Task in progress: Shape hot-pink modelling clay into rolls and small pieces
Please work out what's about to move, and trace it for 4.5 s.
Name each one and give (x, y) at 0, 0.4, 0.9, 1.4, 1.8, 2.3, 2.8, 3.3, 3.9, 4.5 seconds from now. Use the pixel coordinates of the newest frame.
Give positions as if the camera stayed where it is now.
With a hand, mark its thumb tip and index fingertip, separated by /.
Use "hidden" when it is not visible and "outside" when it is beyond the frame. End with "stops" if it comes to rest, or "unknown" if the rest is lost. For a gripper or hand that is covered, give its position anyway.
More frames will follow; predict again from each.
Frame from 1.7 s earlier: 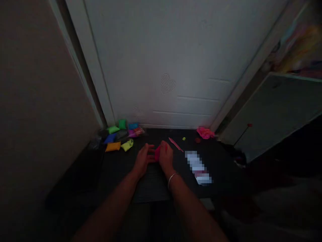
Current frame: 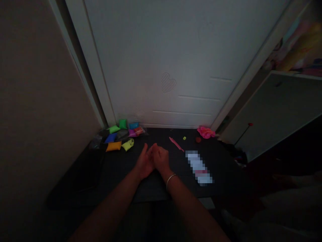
hot-pink clay lump: hidden (150, 148) (149, 149) (153, 147) (154, 147) (146, 147) (148, 149) (147, 147) (144, 146) (144, 150)
left hand: (148, 144)/(158, 145) (155, 147)/(156, 142) (155, 148)/(154, 149) (156, 153)/(156, 145) (152, 145)/(154, 142) (151, 146)/(152, 149) (152, 145)/(151, 146) (152, 146)/(151, 144) (148, 144)/(149, 145) (150, 145)/(146, 145)
right hand: (154, 146)/(151, 156) (160, 145)/(153, 140) (148, 150)/(151, 142) (152, 148)/(150, 147) (161, 143)/(155, 142) (151, 153)/(147, 144) (153, 148)/(150, 146) (152, 150)/(151, 141) (160, 142)/(159, 143) (154, 148)/(156, 147)

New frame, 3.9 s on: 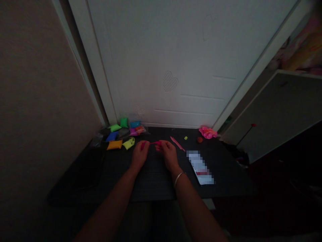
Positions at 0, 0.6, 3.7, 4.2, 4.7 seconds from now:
left hand: (149, 143)/(150, 144) (151, 144)/(147, 144) (153, 147)/(163, 143) stops
right hand: (161, 142)/(160, 142) (155, 147)/(157, 146) (129, 156)/(130, 136) (130, 161)/(132, 141) (129, 164)/(130, 145)

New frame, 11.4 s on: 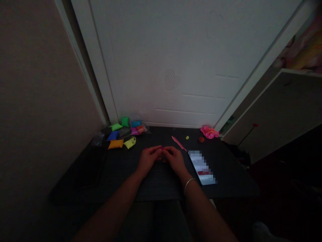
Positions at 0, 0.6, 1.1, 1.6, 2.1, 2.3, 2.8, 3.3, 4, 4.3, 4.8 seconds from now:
hot-pink clay lump: (162, 149) (160, 150) (161, 148) (162, 148) (161, 150) (161, 148) (150, 150) (157, 152) (159, 152) (161, 153) (158, 156)
left hand: (162, 151)/(162, 147) (162, 150)/(162, 148) (161, 149)/(161, 147) (163, 153)/(162, 149) (162, 153)/(161, 150) (163, 151)/(162, 148) (154, 154)/(151, 145) (159, 156)/(157, 150) (161, 154)/(158, 150) (159, 151)/(157, 149) (159, 153)/(157, 152)

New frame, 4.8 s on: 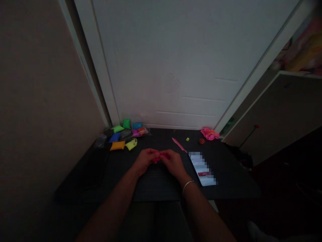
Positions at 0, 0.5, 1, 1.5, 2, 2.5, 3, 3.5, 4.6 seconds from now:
hot-pink clay lump: (158, 157) (157, 150) (153, 151) (142, 150) (149, 155) (154, 161) (144, 153) hidden (147, 154)
smaller hot-pink clay piece: hidden hidden hidden (173, 156) (175, 157) (171, 154) (165, 157) hidden hidden
left hand: (160, 154)/(158, 153) (146, 144)/(147, 142) (151, 147)/(149, 146) (139, 141)/(144, 145) (150, 144)/(151, 149) (157, 149)/(158, 155) (141, 142)/(145, 149) (150, 149)/(147, 146) (143, 144)/(144, 142)
right hand: (160, 156)/(159, 154) (169, 147)/(164, 149) (166, 153)/(169, 151) (175, 144)/(172, 150) (176, 143)/(170, 147) (169, 141)/(164, 144) (164, 148)/(161, 148) (154, 159)/(156, 148) (161, 160)/(163, 151)

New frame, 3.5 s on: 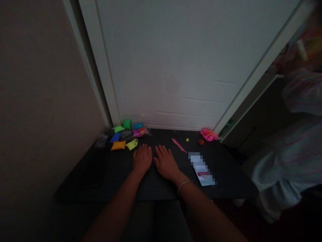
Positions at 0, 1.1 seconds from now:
left hand: (150, 149)/(147, 146) (143, 144)/(144, 142)
right hand: (155, 159)/(156, 148) (162, 160)/(164, 151)

